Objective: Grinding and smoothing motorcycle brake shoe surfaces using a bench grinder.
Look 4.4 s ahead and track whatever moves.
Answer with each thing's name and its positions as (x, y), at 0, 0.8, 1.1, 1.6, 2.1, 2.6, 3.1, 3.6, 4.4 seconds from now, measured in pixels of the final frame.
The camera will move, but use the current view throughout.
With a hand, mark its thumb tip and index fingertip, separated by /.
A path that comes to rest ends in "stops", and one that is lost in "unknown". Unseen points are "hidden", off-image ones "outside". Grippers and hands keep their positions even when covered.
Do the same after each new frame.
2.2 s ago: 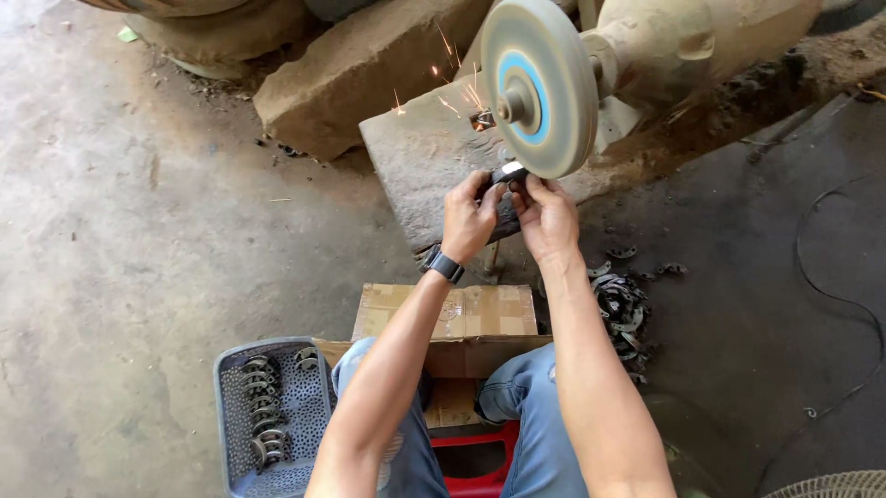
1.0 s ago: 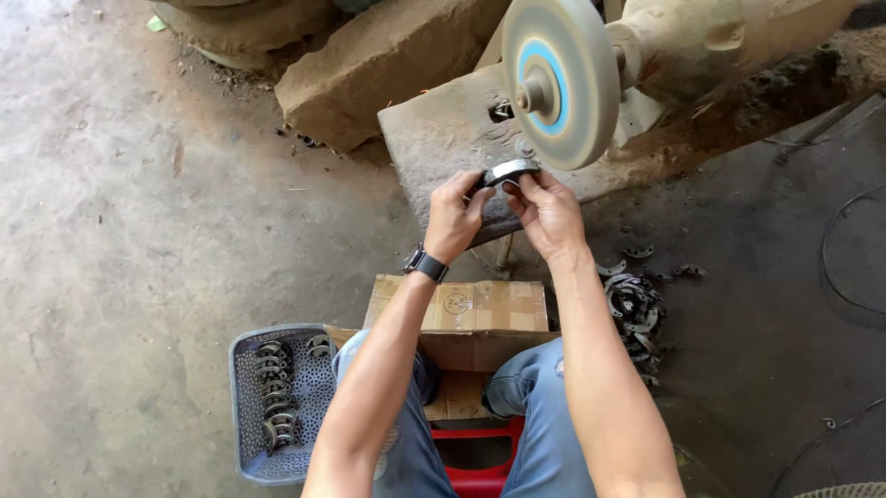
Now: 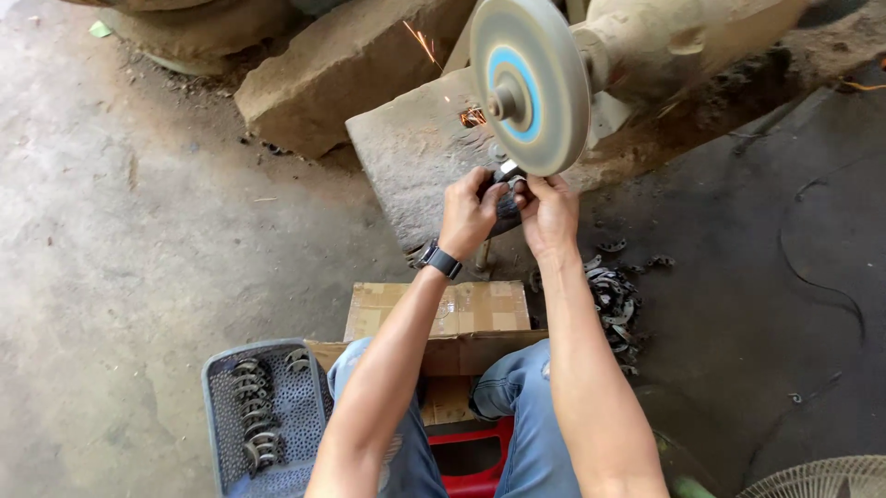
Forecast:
curved metal brake shoe: (507, 170) (494, 163) (485, 172) (489, 169) (479, 168) stops
left hand: (502, 185)/(492, 181) (483, 182)/(475, 176) (471, 195)/(464, 181) (479, 193)/(473, 190) (472, 188)/(468, 176) (456, 193)/(452, 179) (470, 192)/(465, 181) (473, 186)/(468, 172) (458, 187)/(455, 171)
right hand: (534, 169)/(528, 159) (513, 166)/(510, 158) (501, 174)/(496, 166) (506, 167)/(501, 162) (500, 166)/(494, 160) (492, 175)/(486, 165) (500, 172)/(494, 166) (504, 171)/(499, 165) (495, 172)/(488, 163)

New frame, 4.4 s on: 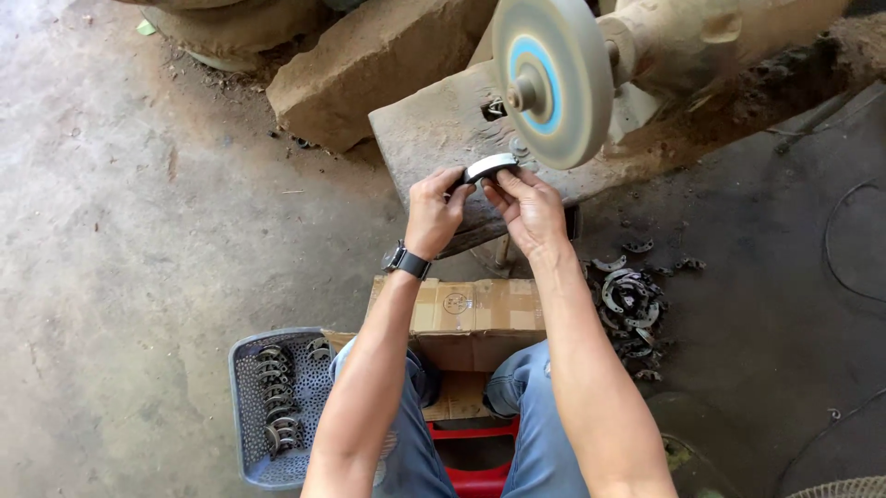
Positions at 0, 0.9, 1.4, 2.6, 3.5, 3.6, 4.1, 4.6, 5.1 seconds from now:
curved metal brake shoe: (489, 166) (492, 163) (489, 167) (487, 165) (492, 164) (496, 162) (514, 181) (528, 178) (513, 176)
left hand: (470, 186)/(467, 170) (483, 183)/(478, 168) (480, 189)/(475, 176) (473, 186)/(470, 171) (480, 182)/(476, 166) (475, 183)/(473, 167) (514, 195)/(513, 197) (529, 190)/(528, 193) (507, 191)/(507, 178)
right hand: (508, 171)/(501, 162) (513, 166)/(509, 161) (510, 172)/(505, 162) (506, 169)/(500, 162) (515, 169)/(509, 161) (512, 169)/(506, 162) (543, 171)/(538, 164) (556, 165)/(551, 159) (541, 167)/(534, 161)

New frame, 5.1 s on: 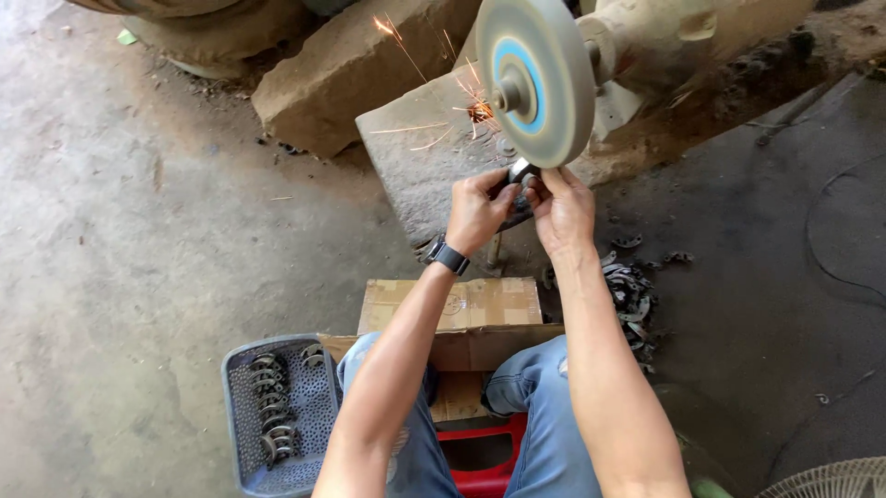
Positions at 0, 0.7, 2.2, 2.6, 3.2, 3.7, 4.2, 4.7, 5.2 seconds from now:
curved metal brake shoe: (519, 170) (508, 172) (523, 172) (550, 169) (548, 168) (539, 174) (550, 171) (503, 161) (517, 155)
left hand: (514, 186)/(513, 173) (491, 194)/(486, 176) (506, 191)/(499, 174) (552, 177)/(548, 180) (544, 185)/(537, 192) (536, 181)/(537, 180) (550, 178)/(548, 183) (484, 182)/(485, 172) (499, 177)/(500, 165)
right hand: (548, 162)/(541, 156) (528, 175)/(520, 167) (544, 174)/(533, 167) (588, 155)/(578, 147) (580, 158)/(573, 148) (573, 160)/(569, 150) (585, 156)/(580, 146) (520, 169)/(512, 162) (534, 161)/(529, 154)

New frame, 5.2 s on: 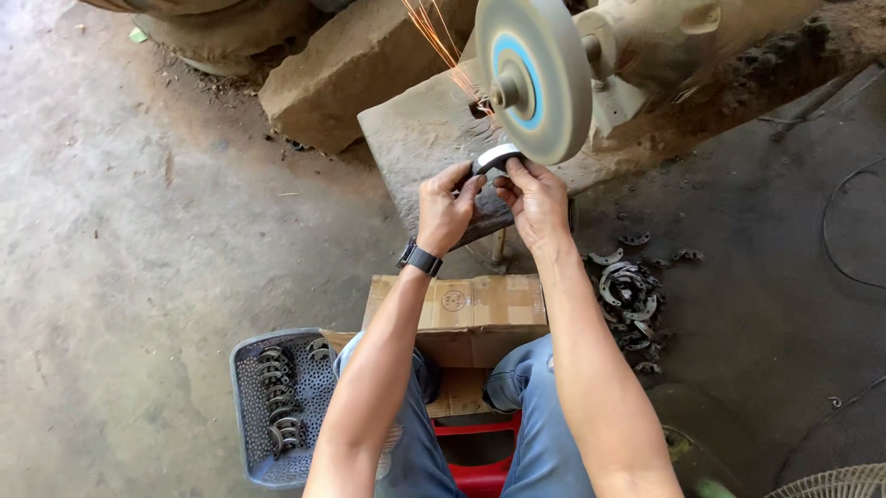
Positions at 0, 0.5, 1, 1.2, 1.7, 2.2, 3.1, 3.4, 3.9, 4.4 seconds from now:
curved metal brake shoe: (496, 156) (473, 157) (473, 165) (470, 158) (466, 161) (461, 167) (487, 174) (522, 171) (494, 166) (492, 165)
left hand: (479, 180)/(480, 167) (458, 178)/(452, 166) (460, 188)/(460, 182) (455, 183)/(455, 175) (455, 182)/(453, 174) (444, 188)/(440, 172) (469, 188)/(469, 184) (500, 171)/(501, 179) (484, 180)/(487, 191) (474, 188)/(468, 171)
right hand: (513, 162)/(508, 155) (491, 161)/(486, 154) (491, 169)/(486, 162) (487, 164)/(481, 157) (487, 164)/(482, 157) (479, 171)/(471, 164) (506, 181)/(497, 177) (535, 180)/(527, 181) (518, 167)/(511, 165) (511, 168)/(504, 160)

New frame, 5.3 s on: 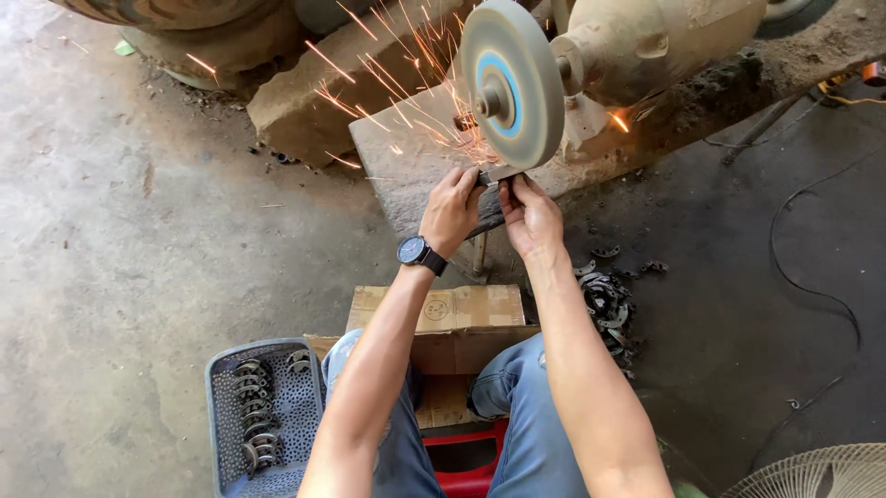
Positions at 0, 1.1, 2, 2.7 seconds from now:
curved metal brake shoe: (498, 173) (208, 368) (327, 382) (280, 401)
left hand: (481, 188)/(479, 171) (223, 404)/(206, 394) (336, 383)/(331, 385) (246, 380)/(246, 367)
right hand: (520, 178)/(516, 168) (215, 349)/(202, 339) (306, 305)/(300, 299) (417, 305)/(409, 298)

